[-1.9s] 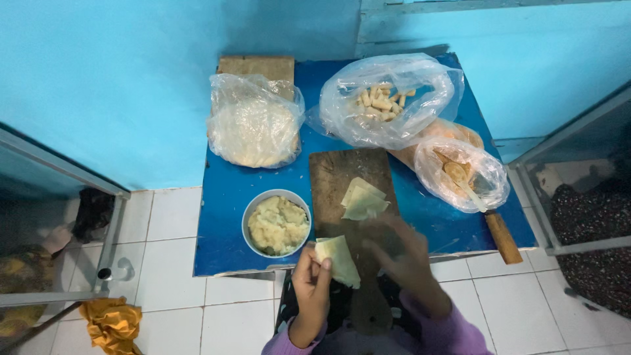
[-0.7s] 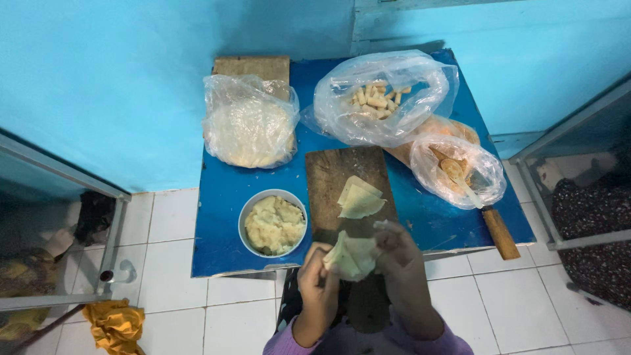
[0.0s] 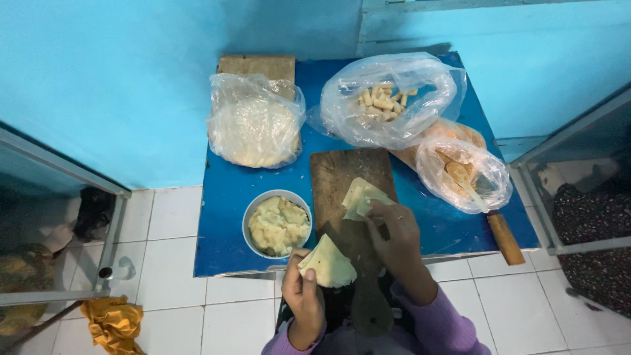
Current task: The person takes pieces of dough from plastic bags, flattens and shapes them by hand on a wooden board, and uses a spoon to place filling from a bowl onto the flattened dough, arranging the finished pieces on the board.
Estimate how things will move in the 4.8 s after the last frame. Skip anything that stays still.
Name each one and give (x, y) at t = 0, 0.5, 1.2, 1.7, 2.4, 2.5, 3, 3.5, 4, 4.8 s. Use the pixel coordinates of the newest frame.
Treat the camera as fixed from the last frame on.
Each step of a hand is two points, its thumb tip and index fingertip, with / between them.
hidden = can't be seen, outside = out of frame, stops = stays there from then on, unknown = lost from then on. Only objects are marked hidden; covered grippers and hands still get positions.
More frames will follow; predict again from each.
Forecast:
stack of folded dough wrappers: (328, 264) (331, 265) (348, 267) (344, 265) (350, 266) (346, 266) (335, 271) (321, 274) (323, 270) (350, 261)
thin dough wrapper sheet: hidden hidden hidden (367, 251) (361, 255) (361, 263) (378, 252) (403, 207) (369, 226) (373, 226)
left hand: (311, 268)/(319, 262) (315, 267)/(323, 261) (339, 269)/(339, 267) (335, 269)/(333, 267) (356, 266)/(347, 259) (348, 263)/(341, 258) (326, 267)/(319, 260) (311, 271)/(306, 263) (314, 267)/(309, 258) (352, 275)/(343, 262)
right hand: (368, 220)/(372, 207) (359, 232)/(363, 217) (363, 268)/(368, 240) (386, 245)/(386, 224) (368, 263)/(381, 238) (375, 258)/(388, 235) (402, 243)/(401, 226) (413, 213)/(422, 210) (369, 247)/(375, 234) (364, 270)/(373, 254)

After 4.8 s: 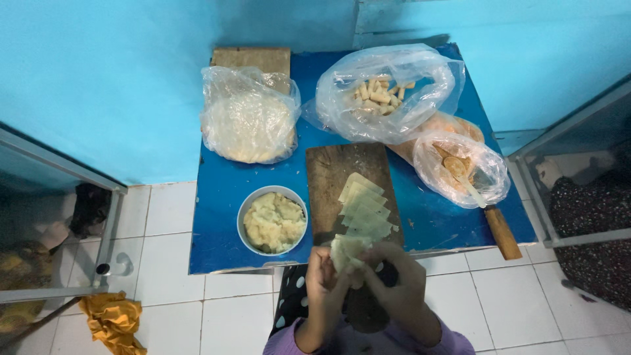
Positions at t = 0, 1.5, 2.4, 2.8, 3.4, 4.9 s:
stack of folded dough wrappers: (347, 256) hidden (337, 254) (365, 257) (346, 237) (347, 242)
left hand: (349, 271)/(340, 257) (357, 246)/(356, 234) (358, 249)/(346, 236) (344, 253)/(354, 243) (342, 254)/(338, 246) (345, 266)/(332, 236)
right hand: (361, 265)/(370, 249) (387, 227)/(381, 202) (362, 288)/(373, 252) (378, 247)/(391, 216) (349, 268)/(363, 251) (353, 268)/(366, 245)

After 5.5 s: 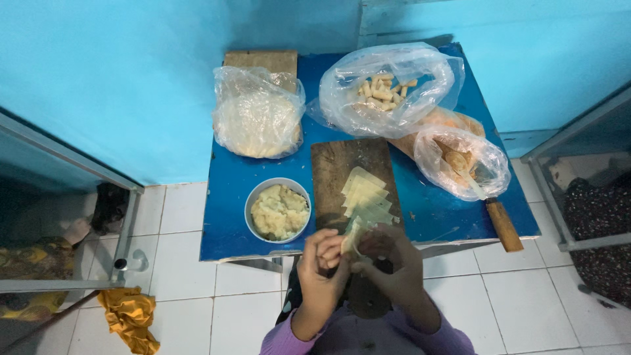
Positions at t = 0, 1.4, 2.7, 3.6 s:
stack of folded dough wrappers: (350, 240) (320, 260) (313, 259) (336, 185)
thin dough wrapper sheet: (361, 237) (412, 225) (366, 241) (373, 239)
left hand: (347, 255)/(334, 232) (307, 261)/(286, 248) (298, 260)/(282, 250) (279, 252)/(247, 241)
right hand: (356, 265)/(374, 229) (421, 220)/(437, 207) (390, 235)/(396, 212) (347, 183)/(341, 150)

